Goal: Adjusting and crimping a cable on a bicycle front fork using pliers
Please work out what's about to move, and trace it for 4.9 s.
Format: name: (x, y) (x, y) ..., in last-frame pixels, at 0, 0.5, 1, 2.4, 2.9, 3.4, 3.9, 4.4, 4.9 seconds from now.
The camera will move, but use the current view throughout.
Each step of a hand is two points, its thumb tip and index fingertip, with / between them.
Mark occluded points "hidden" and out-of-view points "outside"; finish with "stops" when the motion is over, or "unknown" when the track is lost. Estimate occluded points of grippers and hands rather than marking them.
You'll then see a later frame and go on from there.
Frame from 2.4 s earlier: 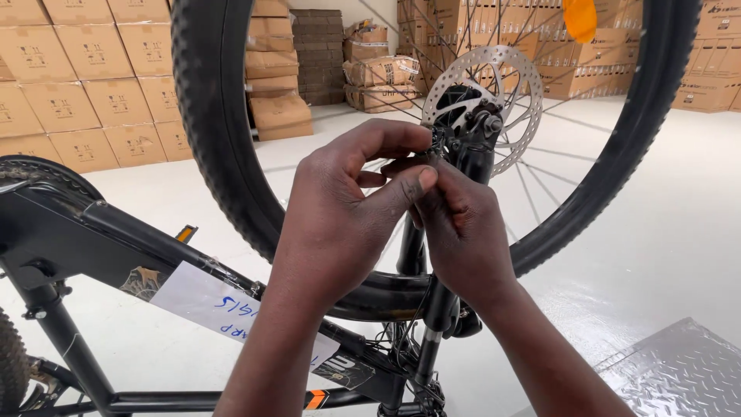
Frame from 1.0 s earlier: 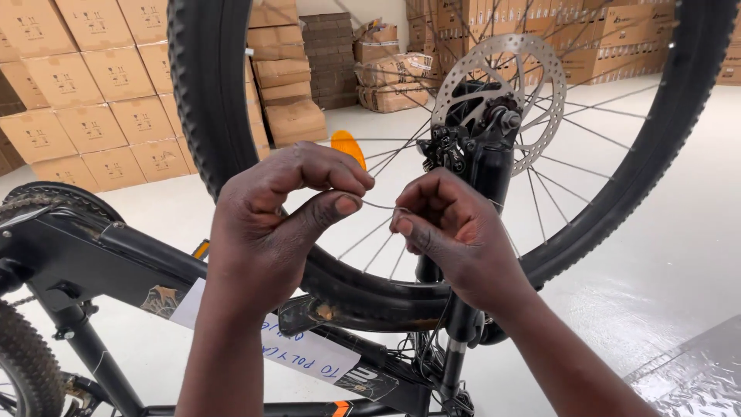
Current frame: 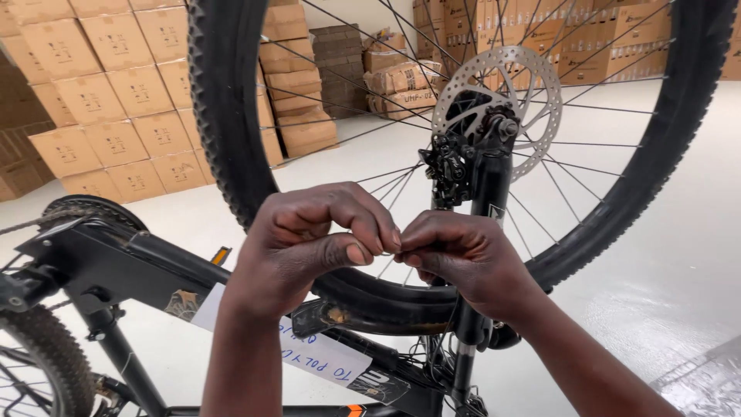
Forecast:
thin steel brake cable: (395, 254) (461, 231) (518, 281) (540, 310) (528, 304) (531, 301) (498, 217) (500, 187) (505, 254)
red-handled pliers: hidden hidden hidden hidden hidden outside (635, 340) (621, 193) (619, 223)
left hand: (371, 245)/(372, 250) (435, 224)/(450, 196) (509, 287)/(531, 267) (540, 315)/(524, 299) (527, 304)/(512, 301) (527, 301)/(523, 302) (495, 224)/(493, 222) (490, 194)/(500, 183) (495, 257)/(505, 261)
right hand: (406, 258)/(396, 247) (446, 214)/(437, 203) (487, 261)/(471, 218) unknown

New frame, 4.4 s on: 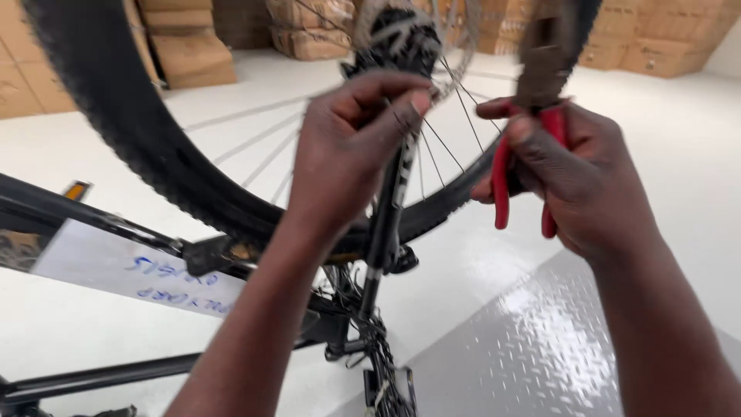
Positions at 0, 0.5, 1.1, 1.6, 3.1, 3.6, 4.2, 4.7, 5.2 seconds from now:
thin steel brake cable: (434, 95) (431, 172) (502, 229) (492, 228) (503, 236) (490, 227) (480, 235) (480, 243) (488, 268)
red-handled pliers: (535, 114) (523, 149) (590, 202) (580, 212) (572, 258) (580, 235) (572, 234) (562, 250) (567, 296)
left hand: (424, 101)/(433, 92) (422, 175)/(430, 179) (490, 235)/(486, 242) (487, 235)/(478, 244) (491, 241)/(490, 240) (483, 230)/(479, 234) (480, 240)/(476, 247) (483, 254)/(479, 261) (501, 263)/(501, 274)
right hand: (511, 122)/(485, 112) (539, 145)/(518, 118) (624, 211)/(618, 168) (603, 219)/(601, 178) (612, 304)/(580, 268) (616, 250)/(601, 239) (633, 238)/(604, 234) (609, 273)/(600, 259) (612, 320)/(570, 332)

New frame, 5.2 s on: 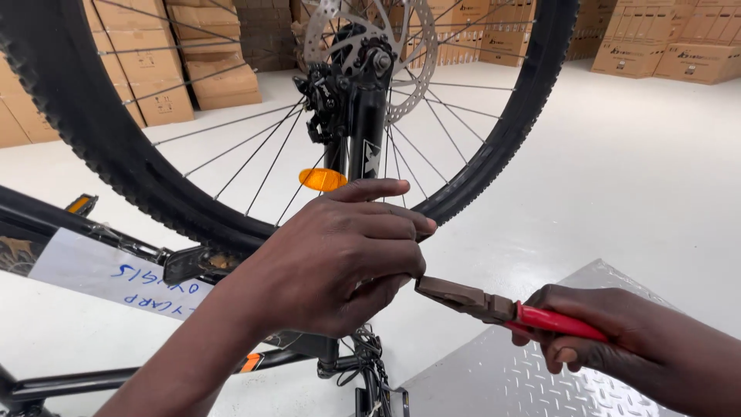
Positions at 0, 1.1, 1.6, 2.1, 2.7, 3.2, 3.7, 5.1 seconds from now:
thin steel brake cable: (417, 281) hidden hidden (419, 182) (412, 141) (439, 179) (442, 182) (413, 182)
red-handled pliers: (515, 315) hidden hidden (568, 265) (647, 205) (532, 204) (532, 187) (506, 296)
left hand: (402, 275)/(408, 287) (243, 110)/outside (350, 125)/outside (327, 154)/(328, 76) (380, 169)/(397, 175) (392, 195)/(374, 210) (391, 201)/(374, 213) (398, 194)/(406, 201)

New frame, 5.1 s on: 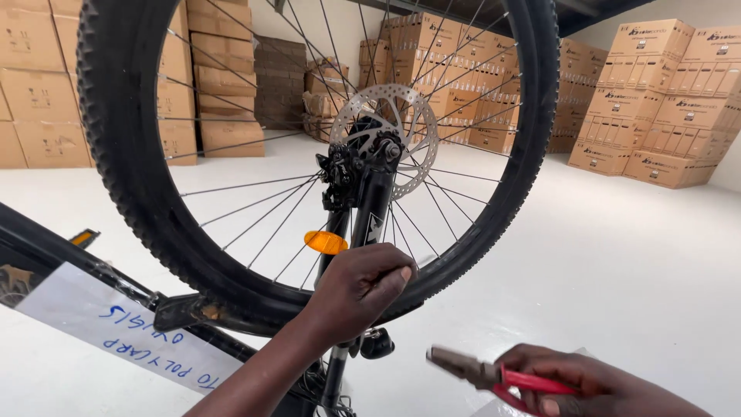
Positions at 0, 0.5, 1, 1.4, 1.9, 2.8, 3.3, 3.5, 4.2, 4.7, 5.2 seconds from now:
thin steel brake cable: (419, 263) (372, 203) (366, 189) (371, 195) (369, 212) (357, 212) (354, 216) (359, 219) (372, 206) (364, 225) (384, 229)
left hand: (405, 272)/(411, 279) (375, 237)/(390, 224) (368, 251)/(375, 214) (371, 251)/(383, 219) (353, 221)/(349, 200) (327, 213)/(324, 209) (345, 206)/(348, 208) (355, 213)/(354, 214) (367, 216)/(366, 197) (360, 226)/(359, 220) (370, 240)/(378, 218)

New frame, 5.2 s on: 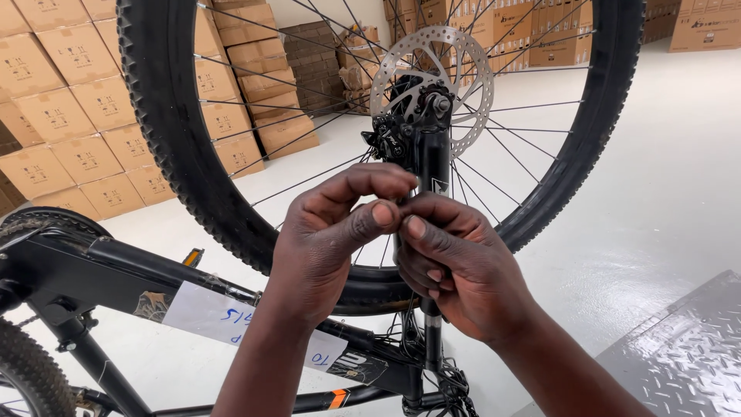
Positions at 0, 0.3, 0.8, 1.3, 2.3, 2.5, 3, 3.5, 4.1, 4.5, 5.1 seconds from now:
thin steel brake cable: (408, 197) (450, 210) (571, 241) (536, 286) (526, 301) (531, 289) (548, 281) (543, 288) (542, 316) (528, 276) (531, 286)
red-handled pliers: hidden hidden outside outside (613, 413) (623, 359) (700, 298) (700, 304) (670, 354) (714, 369) (718, 319)
left hand: (392, 213)/(399, 187) (443, 213)/(463, 201) (556, 245)/(564, 243) (524, 276)/(518, 287) (507, 287)/(510, 301) (507, 274)/(513, 292) (521, 270)/(530, 288) (531, 286)/(535, 296) (524, 281)/(548, 315) (499, 254)/(499, 284) (507, 278)/(509, 287)
right hand: (411, 224)/(390, 227) (459, 213)/(433, 194) (584, 247)/(570, 252) outside unknown

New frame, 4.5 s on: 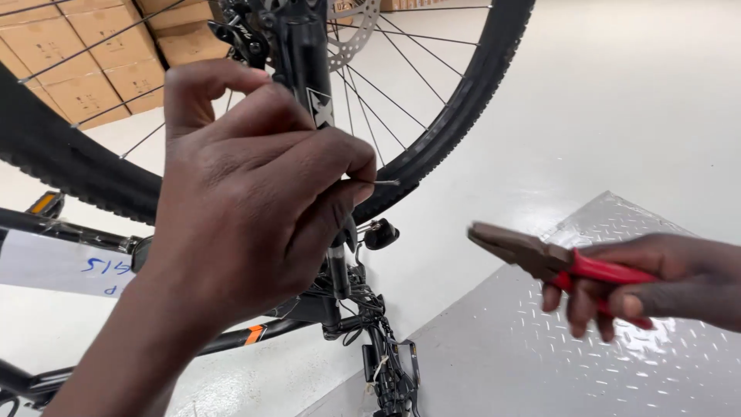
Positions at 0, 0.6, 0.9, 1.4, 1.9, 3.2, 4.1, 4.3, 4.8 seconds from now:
thin steel brake cable: (383, 182) (390, 195) (385, 196) (381, 217) (397, 224) (392, 201) (389, 217) (392, 232) (397, 262)
red-handled pliers: (567, 269) (545, 198) (516, 198) (495, 237) (485, 308) (525, 210) (505, 249) (489, 288) (495, 344)
left hand: (350, 156)/(351, 194) (365, 188)/(363, 197) (365, 195)/(361, 201) (352, 187)/(374, 221) (383, 204)/(389, 220) (372, 190)/(371, 209) (343, 186)/(375, 221) (334, 206)/(373, 223) (358, 234)/(379, 251)
right hand: (605, 302)/(565, 307) (568, 180)/(551, 166) (551, 180)/(533, 174) (524, 266)/(509, 251) (534, 314)/(546, 354) (575, 172)/(541, 178) (512, 287)/(507, 263) (523, 311)/(486, 344) (528, 335)/(502, 371)

